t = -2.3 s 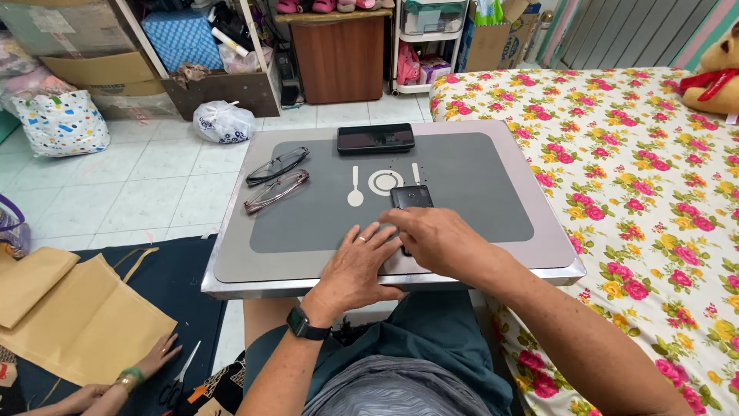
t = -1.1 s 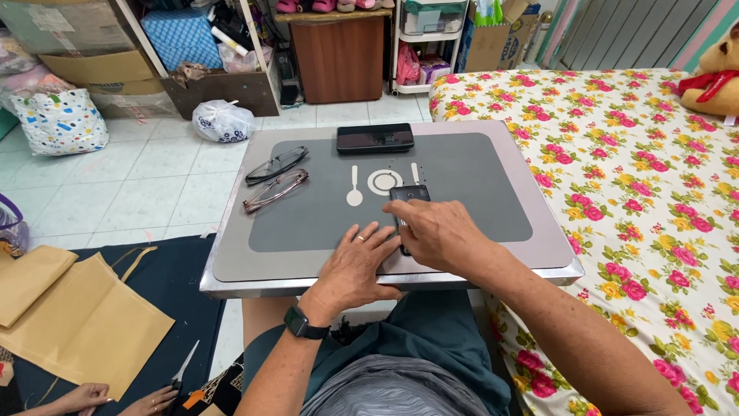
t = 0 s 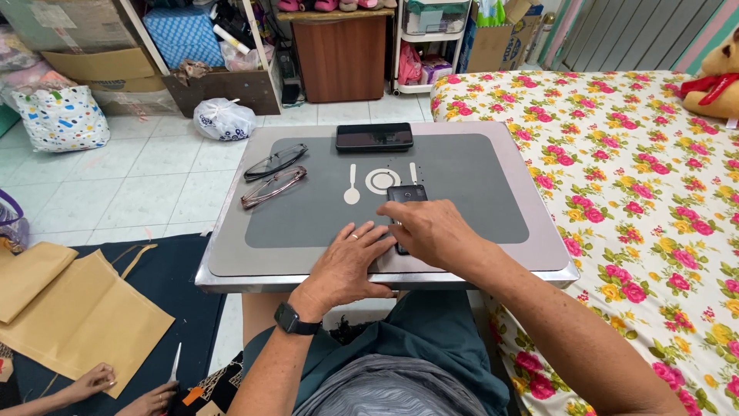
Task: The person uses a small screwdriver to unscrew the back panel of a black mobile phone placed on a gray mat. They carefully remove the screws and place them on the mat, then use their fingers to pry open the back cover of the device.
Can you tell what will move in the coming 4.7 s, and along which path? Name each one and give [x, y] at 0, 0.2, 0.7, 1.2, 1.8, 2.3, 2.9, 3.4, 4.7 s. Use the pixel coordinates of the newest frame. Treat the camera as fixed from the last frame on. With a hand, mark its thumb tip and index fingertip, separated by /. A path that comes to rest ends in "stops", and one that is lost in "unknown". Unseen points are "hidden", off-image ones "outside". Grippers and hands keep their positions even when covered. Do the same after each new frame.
right hand: [396, 225]/[387, 217] [393, 234]/[375, 231] [390, 222]/[394, 220] [401, 225]/[395, 222] [397, 230]/[400, 234] [402, 230]/[390, 226] [394, 226]/[388, 228] [393, 228]/[391, 227] [388, 229]/[375, 218]

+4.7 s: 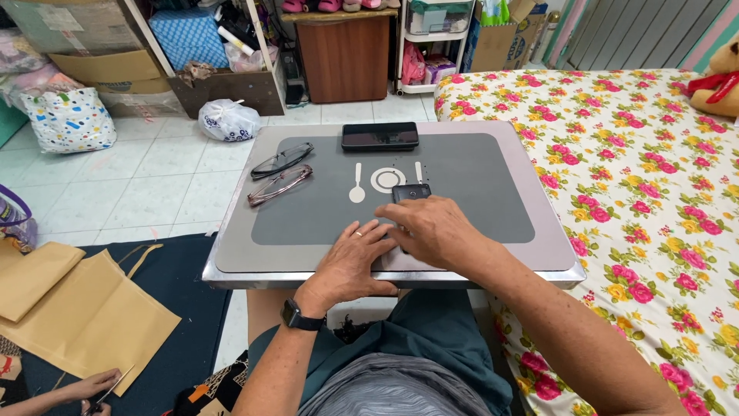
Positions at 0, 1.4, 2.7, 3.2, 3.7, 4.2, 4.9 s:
right hand: [393, 228]/[380, 217] [401, 227]/[394, 220] [400, 225]/[392, 219] [397, 220]/[399, 216] [407, 232]/[376, 216] [404, 232]/[383, 225] [396, 221]/[396, 216]

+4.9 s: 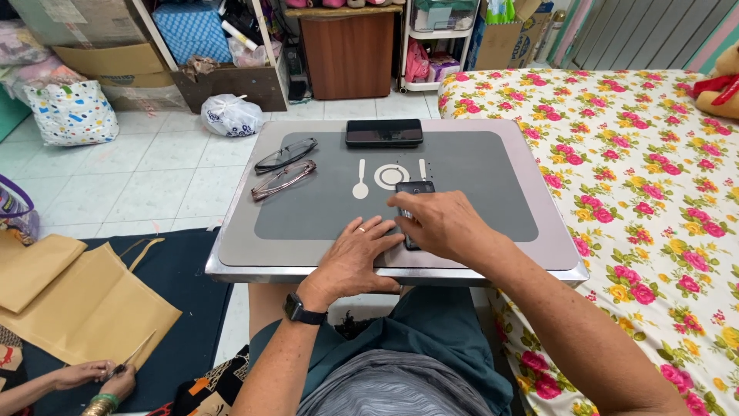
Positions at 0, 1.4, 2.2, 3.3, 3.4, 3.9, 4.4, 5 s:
small brass screwdriver: hidden hidden [485, 164] [487, 164] [482, 164] [464, 164] [465, 164] [470, 160]
right hand: [400, 218]/[400, 212] [403, 224]/[387, 213] [489, 158]/[497, 143] [491, 160]/[498, 144] [486, 159]/[494, 144] [466, 158]/[470, 143] [467, 159]/[471, 144] [471, 153]/[476, 140]

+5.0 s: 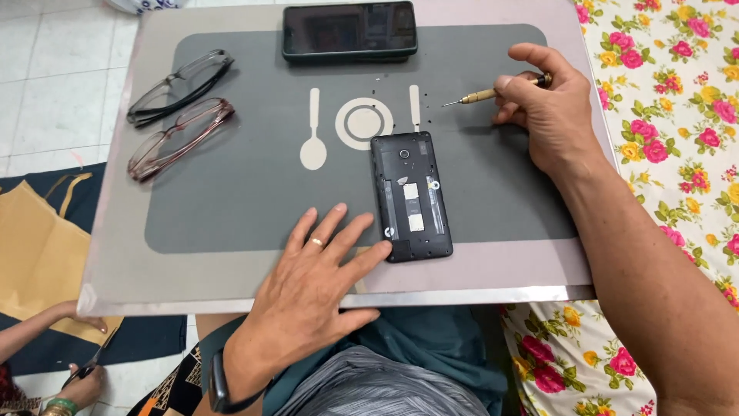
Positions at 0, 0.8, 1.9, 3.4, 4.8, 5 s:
small brass screwdriver: [494, 92] [483, 79] [487, 86] [483, 87] [528, 152] [534, 165]
right hand: [497, 82]/[508, 53] [485, 70]/[493, 39] [494, 83]/[498, 43] [487, 81]/[497, 41] [537, 135]/[543, 106] [542, 147]/[546, 118]

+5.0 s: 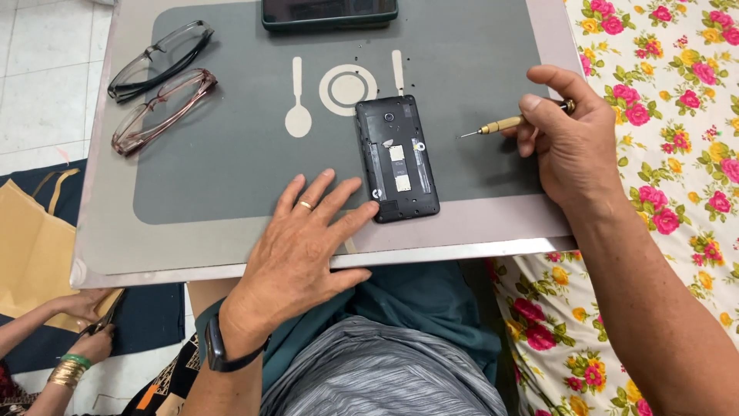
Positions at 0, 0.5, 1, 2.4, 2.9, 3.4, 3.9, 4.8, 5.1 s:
small brass screwdriver: [516, 120] [500, 163] [490, 167] [494, 169] [490, 168] [486, 168] [471, 173] [441, 159] [437, 157]
left hand: [363, 275]/[374, 207] [370, 281]/[373, 210] [401, 273]/[406, 198] [435, 271]/[429, 185] [432, 270]/[425, 180] [429, 270]/[423, 181] [417, 275]/[407, 187] [391, 276]/[378, 210] [390, 274]/[379, 210]
right hand: [523, 101]/[527, 72] [508, 143]/[509, 116] [498, 146]/[497, 124] [504, 148]/[505, 124] [497, 149]/[501, 122] [494, 151]/[496, 125] [476, 163]/[463, 127] [425, 156]/[402, 130] [424, 163]/[395, 133]

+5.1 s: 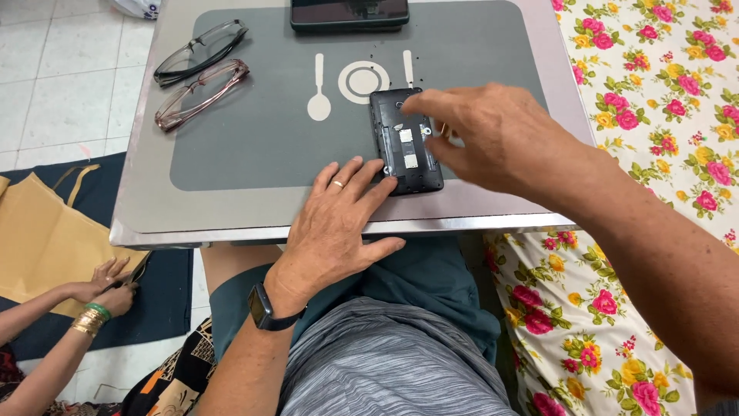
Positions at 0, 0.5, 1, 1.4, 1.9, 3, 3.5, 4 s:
right hand: [435, 135]/[410, 109] [449, 128]/[409, 105] [421, 122]/[422, 99] [425, 128]/[416, 93] [443, 129]/[434, 120] [444, 115]/[415, 94] [429, 122]/[422, 103] [442, 127]/[401, 105]

